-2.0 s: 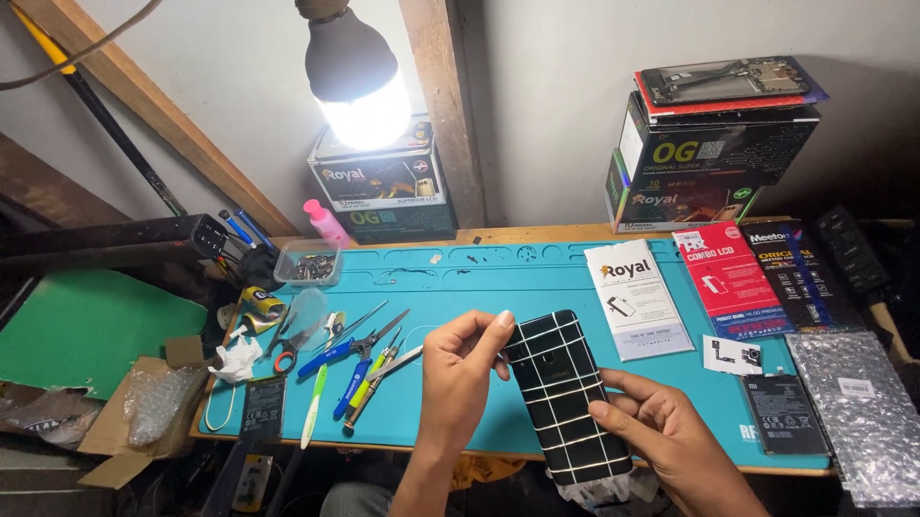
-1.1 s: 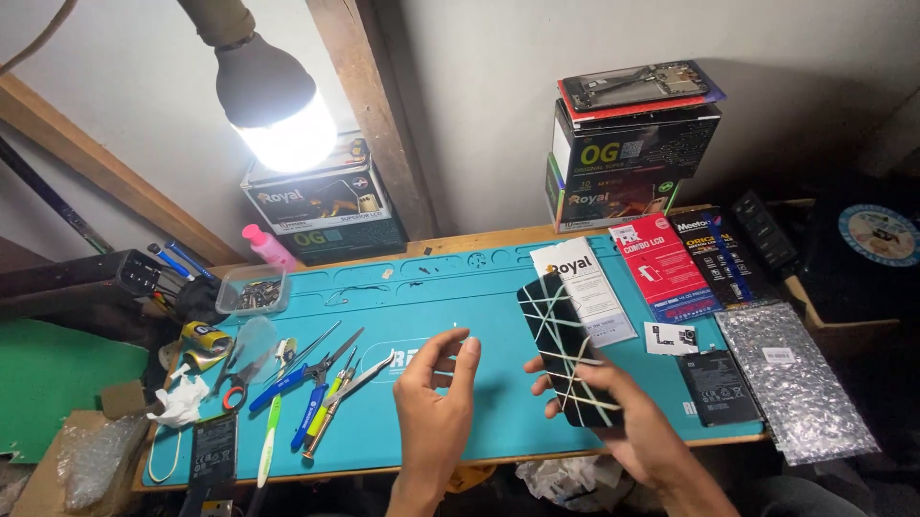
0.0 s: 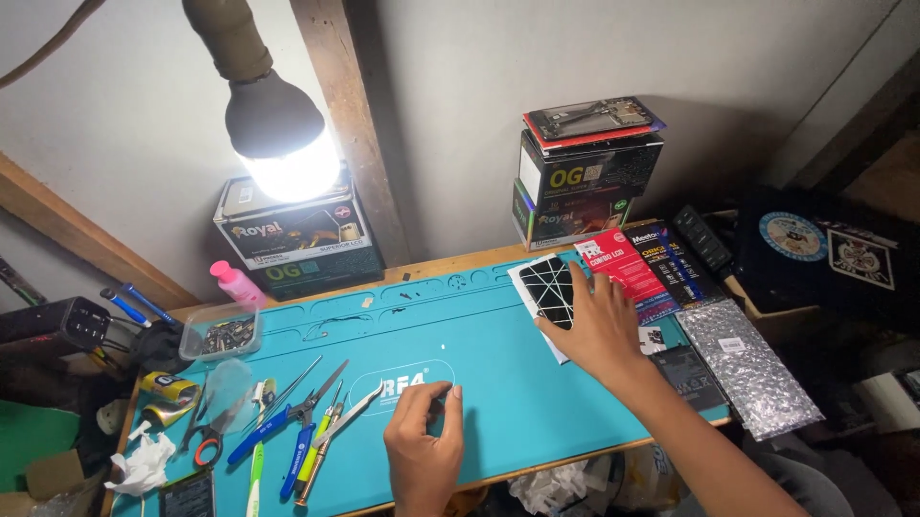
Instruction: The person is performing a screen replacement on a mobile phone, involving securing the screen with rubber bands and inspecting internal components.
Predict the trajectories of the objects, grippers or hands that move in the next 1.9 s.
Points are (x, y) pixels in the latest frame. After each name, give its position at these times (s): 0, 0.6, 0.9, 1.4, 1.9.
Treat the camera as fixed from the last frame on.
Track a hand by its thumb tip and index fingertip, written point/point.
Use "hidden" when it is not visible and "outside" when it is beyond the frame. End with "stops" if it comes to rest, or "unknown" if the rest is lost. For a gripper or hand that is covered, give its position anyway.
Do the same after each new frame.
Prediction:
black phone wrapped in pale green rubber bands: (553, 299) (574, 290) stops
red Combo LCD package: (625, 273) (625, 273) (639, 257) (778, 232) (851, 490)
right hand: (536, 320)/(574, 264) (572, 280)/(601, 250) (596, 279)/(633, 245) (683, 231)/(695, 230) (540, 399)/(583, 312)

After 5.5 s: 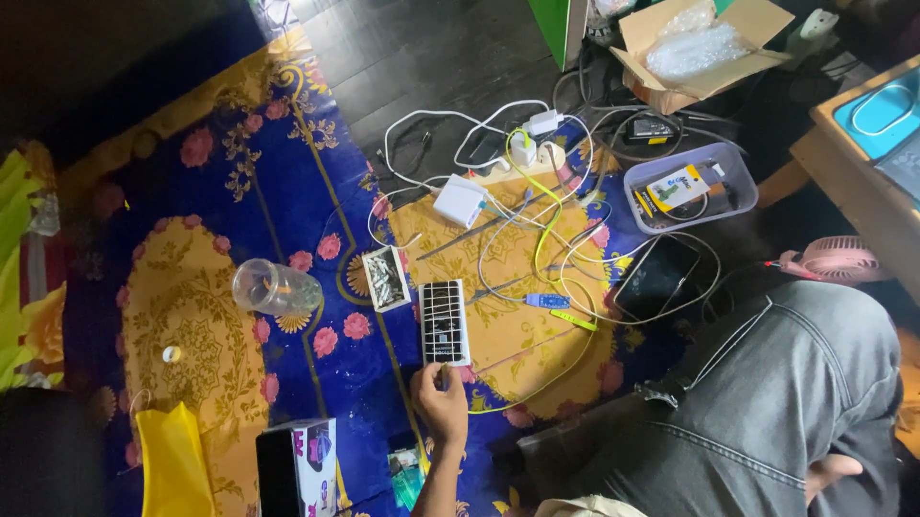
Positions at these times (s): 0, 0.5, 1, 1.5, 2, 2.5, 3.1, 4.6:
black phone with exposed back and yellow sticker: (443, 322) (443, 318) (608, 276) outside outside outside outside hidden
bunch of pale rubber bands: (443, 322) (443, 318) (608, 276) outside outside outside outside hidden
left hand: (443, 370)/(443, 368) (462, 338)/(429, 321) (624, 322)/(579, 293) outside outside outside outside outside

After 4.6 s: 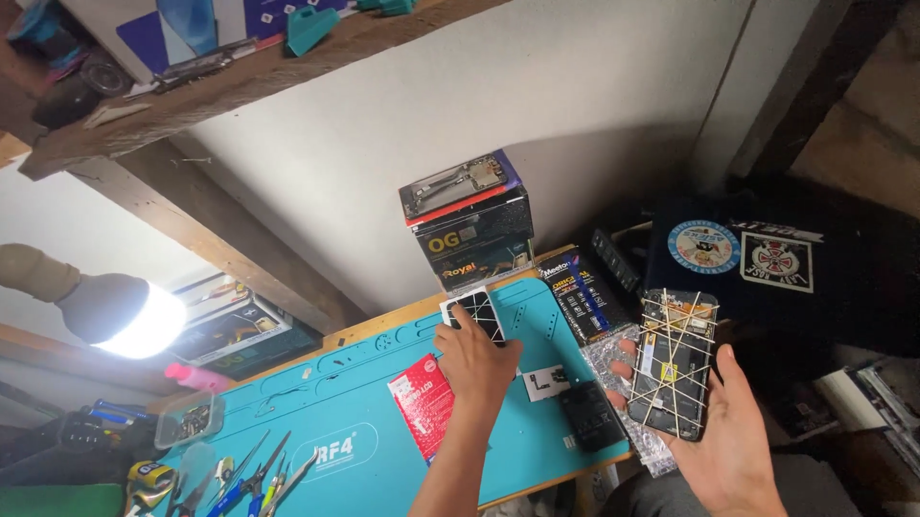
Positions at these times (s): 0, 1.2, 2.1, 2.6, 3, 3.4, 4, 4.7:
black phone wrapped in pale green rubber bands: (479, 325) (532, 315) stops
black phone with exposed back and yellow sticker: (673, 363) (630, 370) (512, 404) (393, 465) (373, 461) (403, 474) (427, 502) outside
red Combo LCD package: (427, 406) (435, 409) (426, 355) stops
white Royal package: (463, 300) (497, 319) stops
bunch of pale rubber bands: (673, 363) (630, 370) (512, 404) (389, 460) (367, 451) (380, 465) (393, 494) (354, 494)
left hand: (511, 344)/(458, 315) (459, 403)/(388, 388) (424, 353)/(425, 350) (361, 432)/(364, 438) (331, 435)/(338, 456) (317, 449)/(321, 466) (303, 450)/(307, 461) (358, 466)/(359, 469)
right hand: (723, 345)/(654, 327) (680, 348)/(611, 333) (533, 381)/(495, 380) (392, 432)/(405, 417) (380, 447)/(381, 423) (411, 428)/(373, 453) (427, 451)/(387, 502) (404, 492)/outside

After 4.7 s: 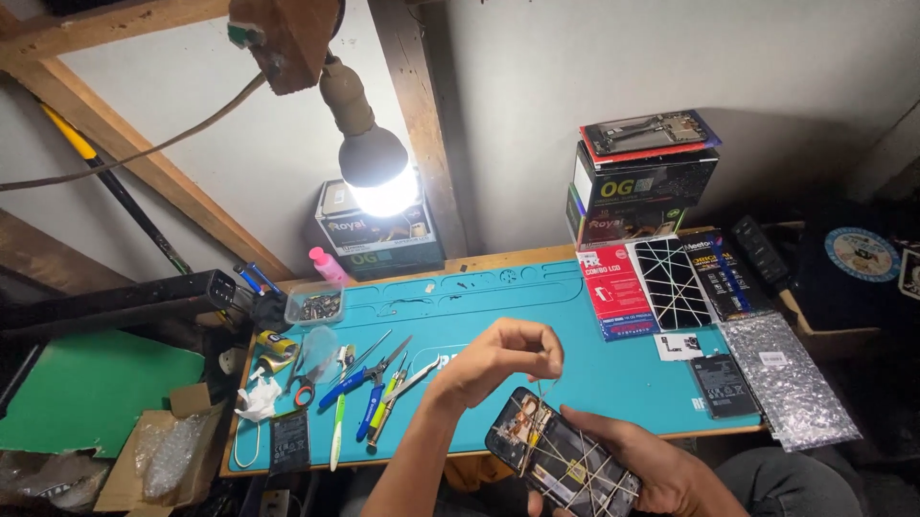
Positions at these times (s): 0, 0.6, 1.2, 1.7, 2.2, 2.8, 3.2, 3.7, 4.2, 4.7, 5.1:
black phone with exposed back and yellow sticker: (563, 460) (580, 377) (576, 349) (556, 337) (590, 323) (600, 324) (578, 345) (562, 367) (560, 368) (559, 373) (577, 356)
bunch of pale rubber bands: (546, 391) (549, 376) (565, 376) (548, 371) (547, 377) (506, 362) (497, 382) (505, 378) (512, 364) (527, 348) (502, 370)
left hand: (556, 367)/(551, 370) (564, 379)/(562, 345) (554, 395)/(549, 389) (536, 378)/(536, 386) (544, 389)/(545, 397) (509, 371)/(505, 379) (488, 373)/(479, 360) (489, 370)/(479, 368) (526, 356)/(530, 355) (533, 344)/(537, 355) (513, 352)/(511, 377)
right hand: (561, 408)/(514, 466) (587, 364)/(563, 355) (602, 320)/(555, 317) (578, 310)/(538, 311) (628, 306)/(588, 286) (641, 308)/(598, 287) (607, 320)/(565, 306) (528, 373)/(537, 346) (544, 368)/(538, 347) (552, 370)/(536, 344) (570, 350)/(555, 318)

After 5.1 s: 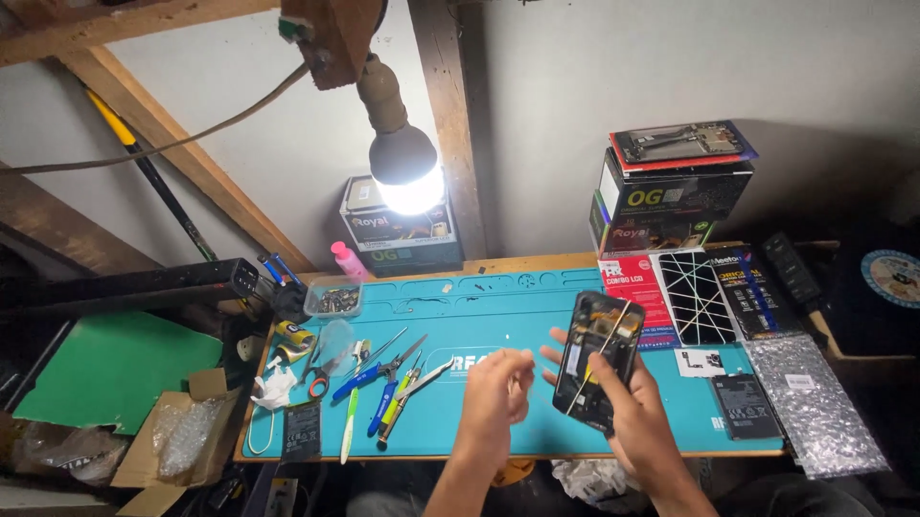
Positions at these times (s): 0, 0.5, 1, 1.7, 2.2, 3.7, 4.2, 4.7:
black phone with exposed back and yellow sticker: (598, 362) (574, 406) (558, 402) (533, 406) (536, 398) hidden hidden hidden
bunch of pale rubber bands: (520, 372) (510, 330) (393, 367) (264, 408) (268, 418) (33, 439) (31, 445) hidden
single white rubber band: (260, 429) (260, 429) (260, 429) (260, 429) (260, 429) (33, 439) (31, 445) hidden
left hand: (532, 354)/(529, 379) (505, 318)/(509, 329) (406, 424)/(432, 382) (252, 434)/(273, 410) (273, 453)/(274, 430) (13, 449)/(26, 439) (39, 452)/(40, 449) (138, 423)/(155, 424)
right hand: (591, 356)/(576, 322) (569, 389)/(541, 372) (499, 378)/(482, 369) (515, 389)/(511, 373) (518, 378)/(519, 357) unknown

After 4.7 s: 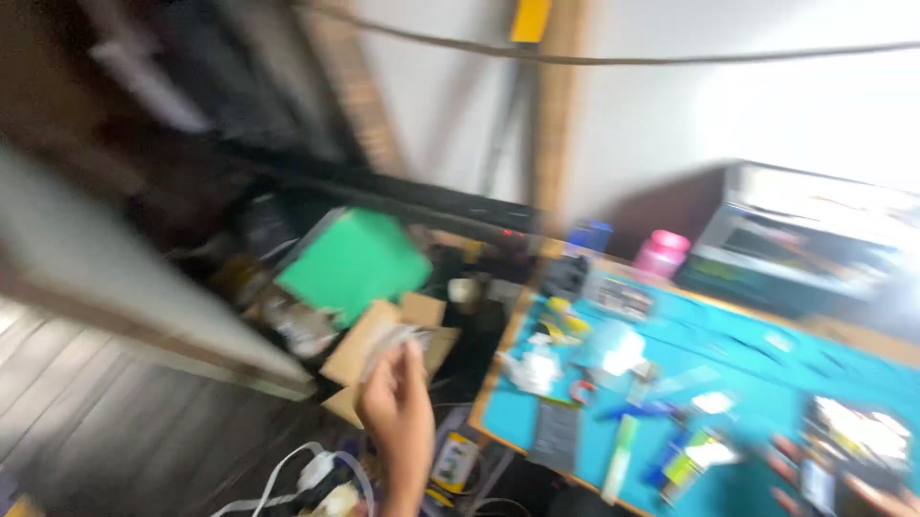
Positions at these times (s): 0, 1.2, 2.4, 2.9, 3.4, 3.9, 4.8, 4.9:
left hand: (411, 352)/(418, 356) outside outside outside/(794, 498) outside outside outside outside

